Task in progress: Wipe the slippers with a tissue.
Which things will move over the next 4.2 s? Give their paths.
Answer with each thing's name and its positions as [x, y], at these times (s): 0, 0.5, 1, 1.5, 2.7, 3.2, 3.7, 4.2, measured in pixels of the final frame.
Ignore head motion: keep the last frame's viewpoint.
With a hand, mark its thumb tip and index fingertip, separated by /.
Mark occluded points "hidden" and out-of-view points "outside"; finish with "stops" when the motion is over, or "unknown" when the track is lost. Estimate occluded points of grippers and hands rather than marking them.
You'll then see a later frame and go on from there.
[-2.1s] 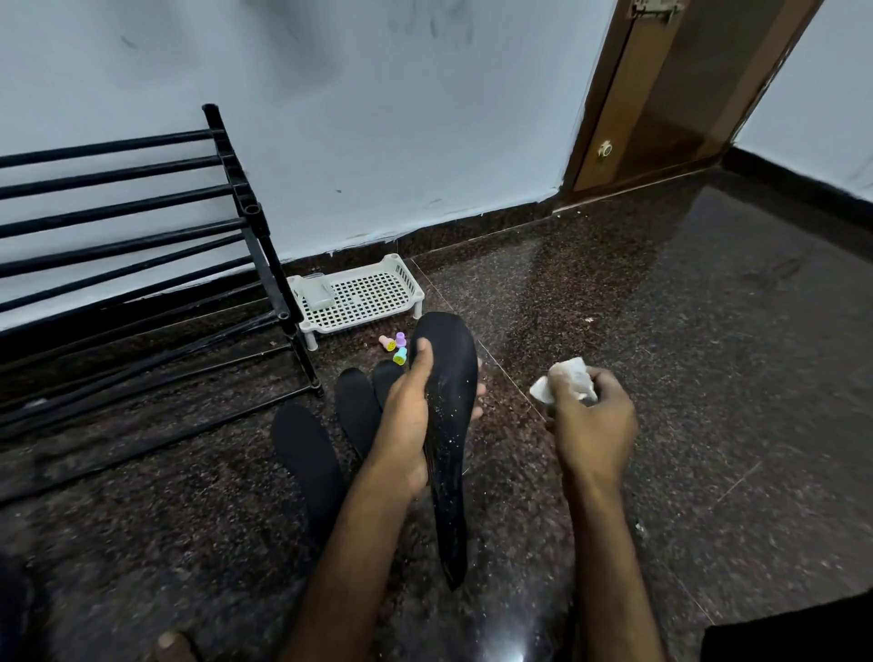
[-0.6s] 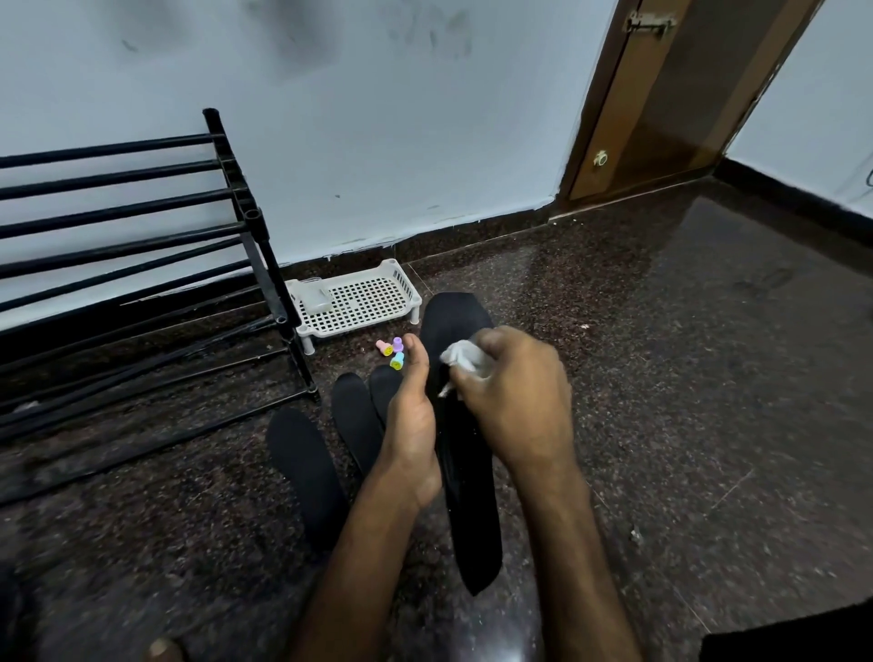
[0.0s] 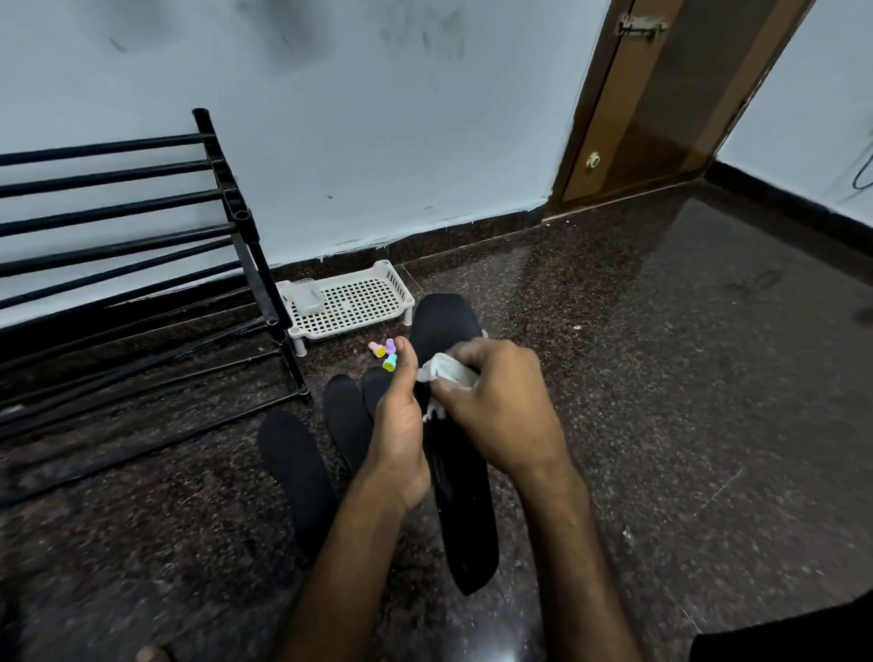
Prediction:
black insole: [453, 440] [454, 430] [457, 434] [452, 440] [441, 434] [437, 432] [437, 433] [446, 443]
white tissue: [445, 373] [474, 354] [468, 378] [458, 354] [486, 360] [506, 357] [490, 363] [435, 361]
left hand: [405, 336]/[477, 358] [411, 340]/[482, 352] [413, 342]/[488, 360] [422, 346]/[476, 360] [405, 348]/[463, 361] [407, 348]/[449, 358] [405, 345]/[452, 354] [418, 343]/[463, 360]
right hand: [430, 375]/[438, 375] [469, 356]/[479, 359] [458, 378]/[460, 373] [450, 349]/[461, 346] [484, 362]/[488, 348] [501, 365]/[506, 344] [482, 363]/[485, 343] [446, 364]/[439, 349]

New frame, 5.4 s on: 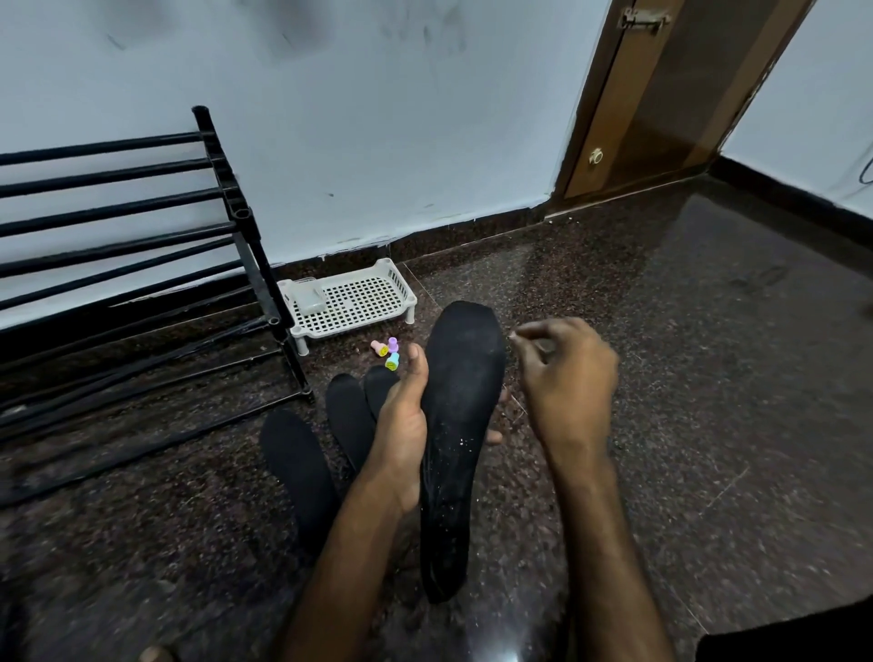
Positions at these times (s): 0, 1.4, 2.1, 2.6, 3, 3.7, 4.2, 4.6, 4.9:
black insole: [453, 437] [445, 408] [439, 418] [457, 411] [454, 412] [454, 427] [458, 426] [466, 429] [464, 433]
white tissue: [535, 344] [462, 386] [449, 394] [489, 361] [491, 364] [500, 355] [522, 332] [516, 327] [521, 325]
left hand: [415, 346]/[472, 359] [412, 359]/[486, 367] [396, 349]/[476, 354] [412, 356]/[496, 365] [412, 351]/[493, 367] [438, 357]/[501, 385] [445, 358]/[513, 381] [463, 362]/[526, 392] [460, 366]/[522, 397]
right hand: [517, 338]/[519, 325] [458, 382]/[451, 373] [436, 391]/[431, 381] [484, 357]/[484, 344] [486, 357]/[485, 348] [504, 351]/[502, 341] [528, 335]/[525, 326] [507, 326]/[506, 314] [526, 323]/[526, 312]

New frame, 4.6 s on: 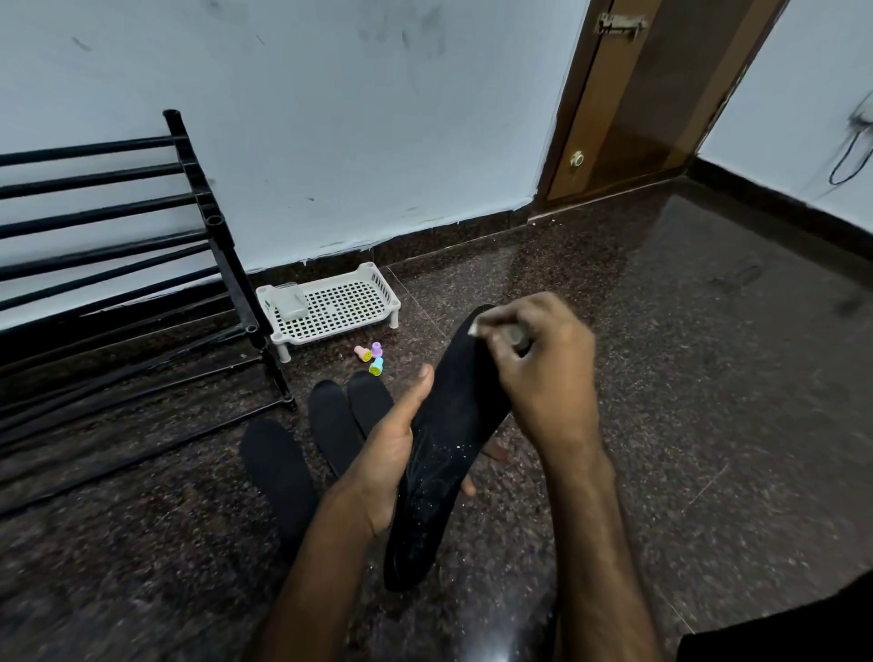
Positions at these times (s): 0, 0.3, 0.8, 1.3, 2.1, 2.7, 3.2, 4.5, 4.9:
black insole: [445, 437] [443, 440] [434, 438] [438, 436] [416, 441] [426, 430] [428, 400] [419, 389] [427, 398]
white tissue: [494, 332] [499, 329] [471, 392] [485, 380] [506, 387] [495, 387] [469, 375] [469, 386] [459, 390]
left hand: [441, 369]/[504, 397] [438, 373]/[501, 402] [434, 370]/[497, 398] [431, 365]/[496, 391] [390, 361]/[463, 386] [388, 364]/[478, 398] [393, 360]/[462, 376] [370, 356]/[449, 353] [388, 365]/[460, 365]
right hand: [485, 331]/[483, 320] [503, 328]/[504, 317] [465, 390]/[460, 383] [484, 379]/[478, 370] [490, 377]/[493, 378] [481, 371]/[485, 377] [464, 370]/[464, 363] [455, 377]/[460, 366] [447, 384]/[449, 382]

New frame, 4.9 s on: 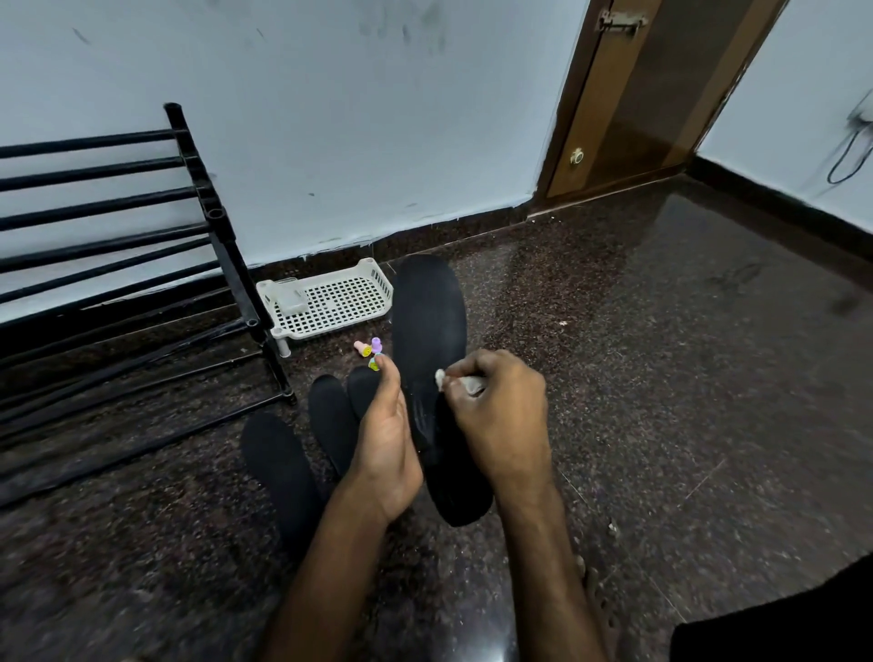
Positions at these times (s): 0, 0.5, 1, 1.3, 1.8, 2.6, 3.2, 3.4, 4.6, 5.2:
black insole: [427, 390] [421, 414] [432, 403] [423, 399] [435, 405] [432, 410] [444, 426] [435, 412] [391, 375] [363, 365]
white tissue: [458, 382] [428, 381] [464, 375] [445, 405] [475, 367] [462, 390] [505, 329] [562, 344] [452, 432] [402, 434]
left hand: [389, 357]/[460, 359] [381, 357]/[463, 366] [392, 355]/[470, 369] [391, 357]/[471, 378] [396, 356]/[465, 370] [408, 357]/[477, 376] [433, 373]/[497, 403] [411, 358]/[477, 369] [344, 366]/[418, 354] [325, 374]/[406, 349]
right hand: [447, 377]/[449, 375] [408, 381]/[404, 375] [459, 375]/[453, 367] [439, 408]/[432, 402] [478, 367]/[472, 362] [457, 389]/[449, 385] [506, 324]/[507, 311] [557, 331]/[559, 326] [438, 405]/[444, 419] [391, 437]/[388, 441]

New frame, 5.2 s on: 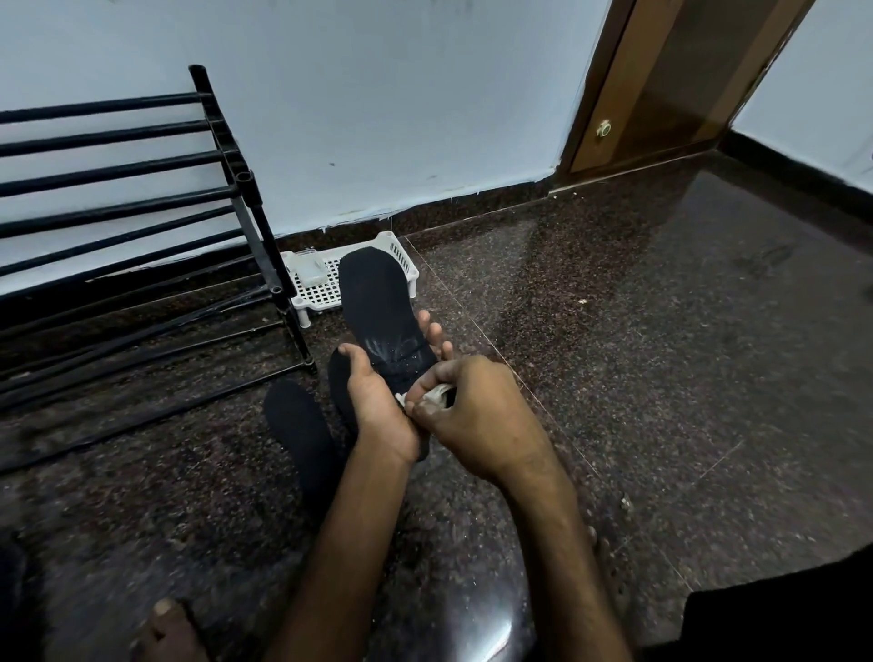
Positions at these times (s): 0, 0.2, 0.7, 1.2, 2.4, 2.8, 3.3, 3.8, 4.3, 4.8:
black insole: [387, 332] [374, 318] [369, 312] [364, 306] [368, 309] [373, 309] [367, 318] [356, 312] stops
white tissue: [427, 397] [447, 386] [434, 396] [434, 372] [447, 383] [442, 385] [439, 368] [453, 389] [423, 375] [455, 373]
left hand: [350, 339]/[429, 317] [343, 336]/[414, 308] [346, 337]/[413, 308] [346, 331]/[413, 302] [350, 338]/[407, 303] [359, 341]/[417, 309] [352, 339]/[414, 309] [338, 335]/[391, 300] [344, 337]/[403, 308] [336, 336]/[390, 302]
right hand: [416, 399]/[413, 404] [436, 384]/[438, 387] [413, 398]/[421, 404] [426, 373]/[427, 373] [437, 377]/[441, 377] [431, 385]/[433, 384] [424, 369]/[426, 367] [440, 389]/[444, 391] [409, 378]/[412, 379] [441, 372]/[445, 372]

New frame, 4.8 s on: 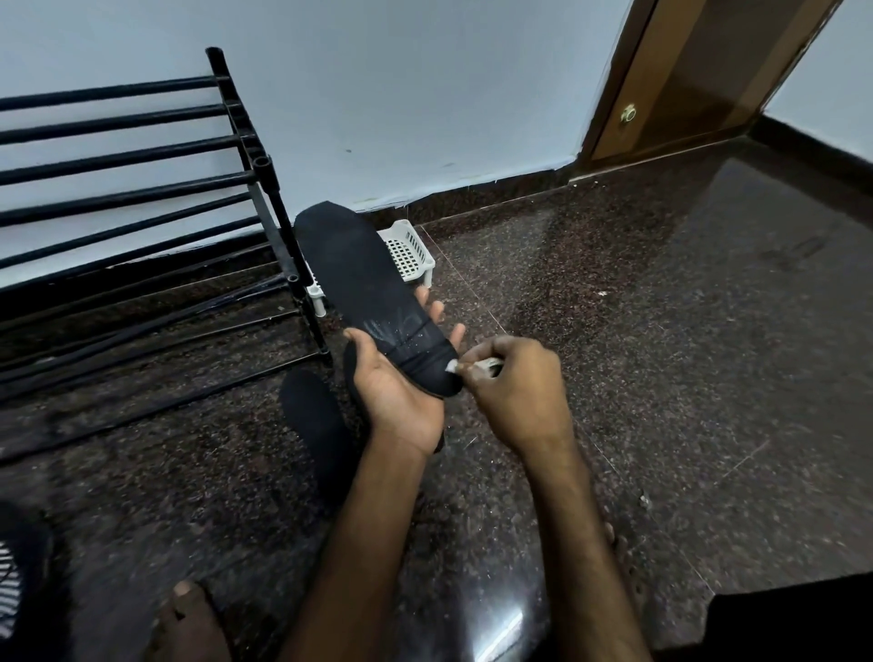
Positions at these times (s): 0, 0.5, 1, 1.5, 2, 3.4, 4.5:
black insole: [372, 300] [393, 329] [397, 322] [409, 342] [386, 335] [404, 345] [405, 337]
left hand: [353, 326]/[409, 292] [364, 334]/[421, 305] [370, 335]/[426, 306] [369, 332]/[436, 311] [348, 335]/[428, 307] [360, 331]/[445, 307] [368, 333]/[445, 314]
right hand: [460, 364]/[464, 365] [449, 375]/[450, 373] [450, 376]/[453, 375] [458, 363]/[461, 360] [463, 366]/[461, 365] [446, 365]/[446, 362] [450, 378]/[453, 377]

